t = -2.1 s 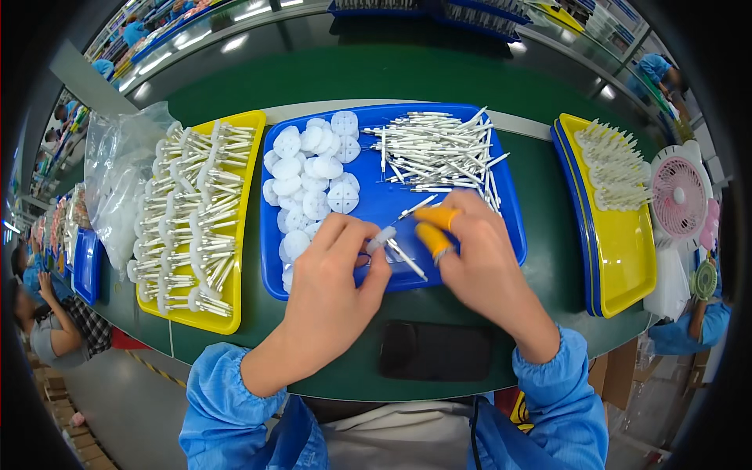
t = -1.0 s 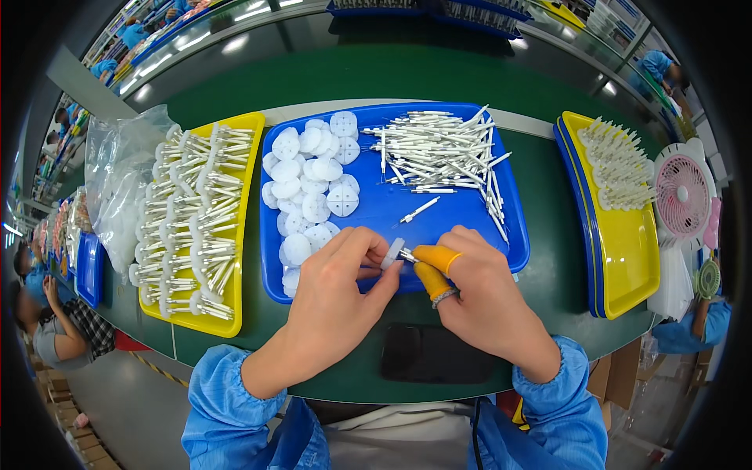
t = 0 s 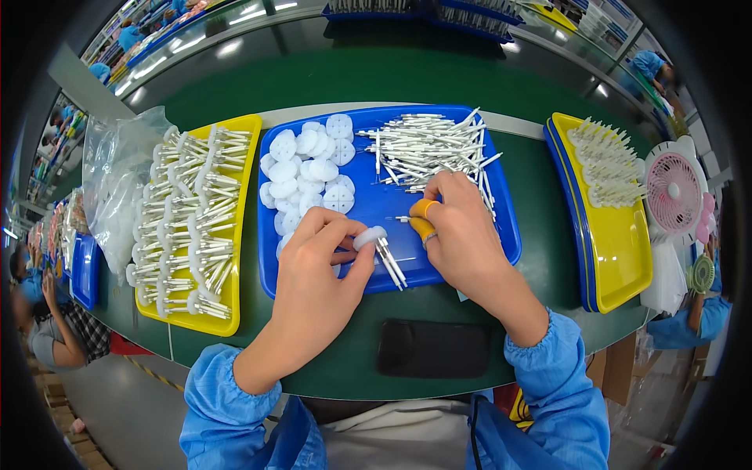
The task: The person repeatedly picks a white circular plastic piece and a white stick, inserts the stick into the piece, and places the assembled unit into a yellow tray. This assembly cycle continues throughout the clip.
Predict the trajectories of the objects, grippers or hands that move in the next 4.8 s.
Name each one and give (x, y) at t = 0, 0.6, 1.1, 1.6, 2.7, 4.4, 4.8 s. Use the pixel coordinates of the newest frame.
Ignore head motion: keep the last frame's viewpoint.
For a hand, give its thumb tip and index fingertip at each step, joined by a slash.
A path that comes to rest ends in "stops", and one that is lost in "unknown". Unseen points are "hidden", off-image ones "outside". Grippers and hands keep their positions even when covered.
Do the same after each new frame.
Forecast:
white round plastic disc: (369, 236) (376, 242) (381, 250) (377, 245) (381, 247) (162, 253) hidden
white metal-tipped stick: (394, 263) (403, 269) (402, 269) (401, 269) (403, 278) hidden hidden
white metal-tipped stick: (407, 220) (399, 249) (392, 255) (405, 265) (401, 281) hidden hidden
white metal-tipped stick: hidden hidden hidden hidden hidden (432, 217) (417, 230)
left hand: (369, 245)/(367, 235) (377, 255)/(375, 240) (381, 263)/(375, 250) (369, 257)/(372, 245) (381, 262)/(374, 250) (161, 256)/(153, 252) (309, 228)/(297, 207)
right hand: (432, 230)/(424, 219) (435, 280)/(409, 251) (423, 288)/(402, 265) (444, 250)/(435, 238) (441, 287)/(421, 262) (448, 235)/(439, 212) (439, 254)/(427, 227)

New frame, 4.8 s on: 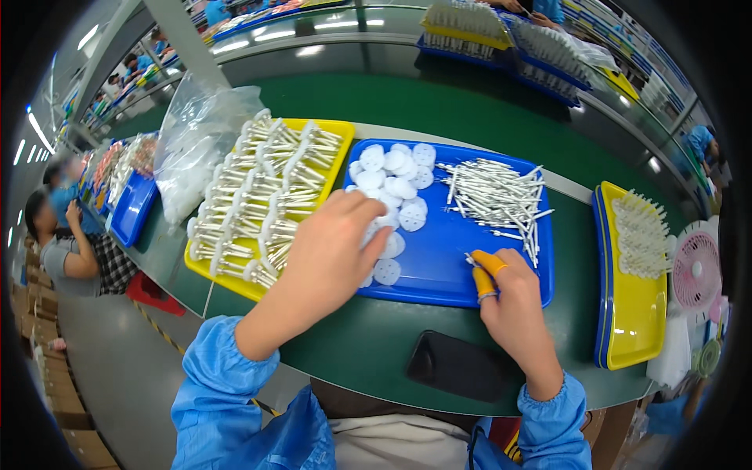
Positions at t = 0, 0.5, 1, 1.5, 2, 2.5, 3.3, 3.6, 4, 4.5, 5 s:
white round plastic disc: hidden (431, 247) (446, 261) (449, 266) (448, 277) (440, 255) (442, 259) (443, 262) (444, 268) (444, 267) (441, 261)
white metal-tipped stick: (471, 261) (474, 268) (457, 281) (460, 275) (455, 283) (452, 281) (456, 291) (460, 273) (457, 278) (454, 285) (450, 291)
white metal-tipped stick: hidden hidden (511, 233) (511, 233) (511, 233) (506, 236) (464, 273) (469, 266) (461, 270) (463, 276) (464, 283)
left hand: (384, 234)/(378, 213) (444, 256)/(431, 241) (440, 270)/(449, 255) (445, 277)/(444, 265) (444, 291)/(447, 274) (435, 262)/(438, 251) (441, 269)/(447, 256) (441, 273)/(440, 259) (438, 275)/(440, 266) (437, 276)/(438, 267) (440, 268)/(439, 260)
right hand: (484, 286)/(480, 260) (482, 290)/(477, 259) (478, 316)/(467, 281) (475, 312)/(471, 289) (466, 319)/(463, 294) (513, 260)/(509, 245) (480, 311)/(468, 283) (481, 304)/(476, 286) (463, 313)/(461, 296) (468, 297)/(461, 281) (513, 247)/(514, 233)

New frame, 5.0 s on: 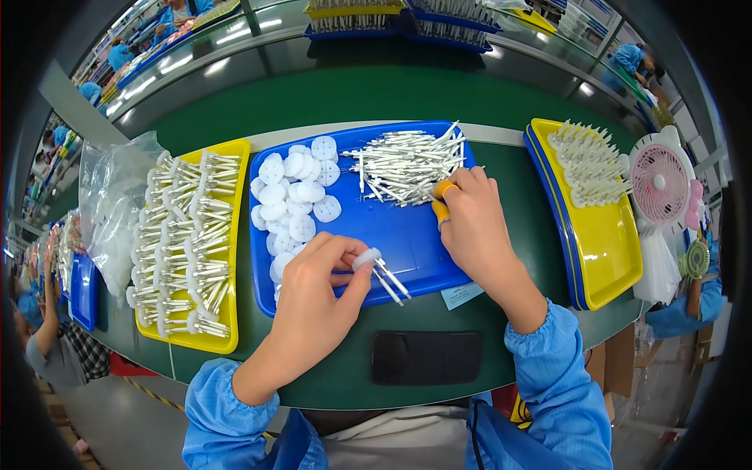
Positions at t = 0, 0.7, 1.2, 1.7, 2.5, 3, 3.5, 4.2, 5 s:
white round plastic disc: (367, 257) (369, 257) (372, 264) (359, 252) (365, 257) (368, 260) (372, 270) (356, 245) (160, 296)
white metal-tipped stick: (387, 286) (392, 286) (386, 282) (380, 278) (375, 299) (393, 289) (386, 281) (378, 271) hidden
white metal-tipped stick: (392, 278) (397, 278) (390, 275) (384, 273) (385, 290) (393, 282) (386, 277) (377, 270) hidden
white metal-tipped stick: hidden (390, 264) (383, 270) (386, 271) (394, 284) hidden hidden (383, 263) hidden
left hand: (368, 265)/(364, 257) (368, 267)/(368, 254) (371, 275)/(367, 263) (355, 267)/(355, 254) (368, 265)/(361, 257) (364, 276)/(363, 262) (373, 284)/(368, 270) (357, 254)/(353, 244) (162, 305)/(155, 302)
right hand: (446, 215)/(443, 200) (427, 296)/(401, 265) (412, 305)/(399, 288) (414, 283)/(399, 264) (418, 290)/(393, 263) (423, 291)/(399, 264) (410, 307)/(399, 288) (447, 186)/(446, 179) (455, 235)/(449, 212)

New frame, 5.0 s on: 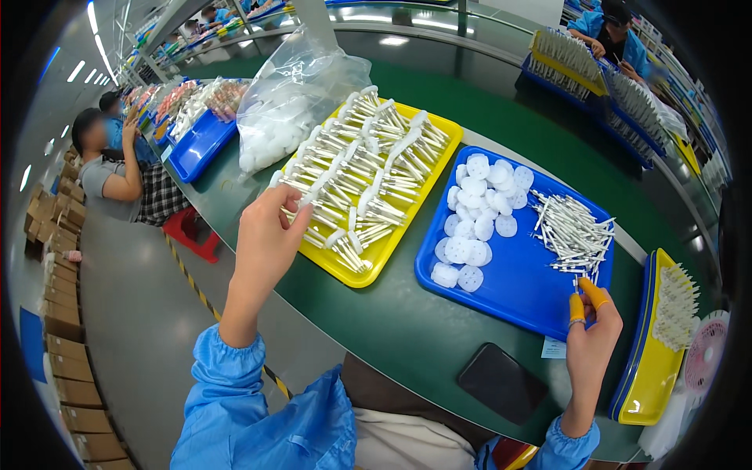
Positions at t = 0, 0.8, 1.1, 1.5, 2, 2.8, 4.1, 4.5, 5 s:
white round plastic disc: hidden (451, 253) (523, 287) (520, 291) (520, 295) (514, 277) (516, 283) (514, 289) (504, 266)
white metal-tipped stick: (577, 286) (543, 295) (546, 302) (526, 307) (522, 305) (522, 301) (524, 294) (518, 295) (510, 296)
left hand: (305, 206)/(297, 199) (458, 262)/(456, 241) (528, 288)/(528, 276) (514, 299)/(517, 286) (511, 303)/(516, 293) (507, 282)/(513, 274) (511, 293)/(513, 281) (509, 301)/(514, 289) (503, 271)/(509, 261)
right hand: (576, 302)/(582, 283) (543, 317)/(547, 292) (541, 332)/(551, 293) (531, 345)/(533, 311) (522, 340)/(526, 316) (577, 289)/(576, 279) (529, 331)/(529, 312) (527, 328)/(525, 302) (540, 286)/(542, 277)

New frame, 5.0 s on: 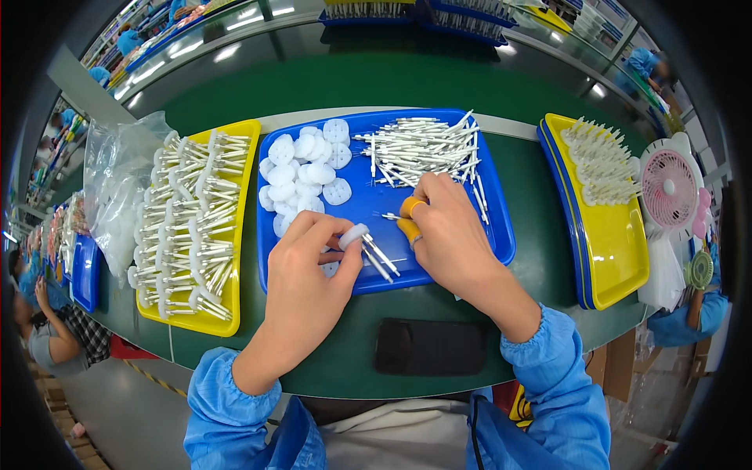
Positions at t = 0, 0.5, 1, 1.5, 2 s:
white round plastic disc: (353, 236) (369, 248) (375, 251) stops
white metal-tipped stick: (377, 263) (385, 284) (385, 287) stops
white metal-tipped stick: (383, 257) (393, 280) (394, 282) stops
white metal-tipped stick: (394, 216) (390, 264) (388, 257) (386, 258) (402, 280)
white metal-tipped stick: (468, 222) (468, 222) (468, 222) (468, 222) (426, 239)
left hand: (355, 242)/(355, 229) (371, 258)/(371, 244) (373, 263)/(370, 251) (377, 272)/(376, 255) (374, 264)/(380, 250)
right hand: (417, 227)/(413, 218) (429, 295)/(397, 264) (417, 291)/(399, 268) (411, 294)/(394, 274) (445, 258)/(439, 244)

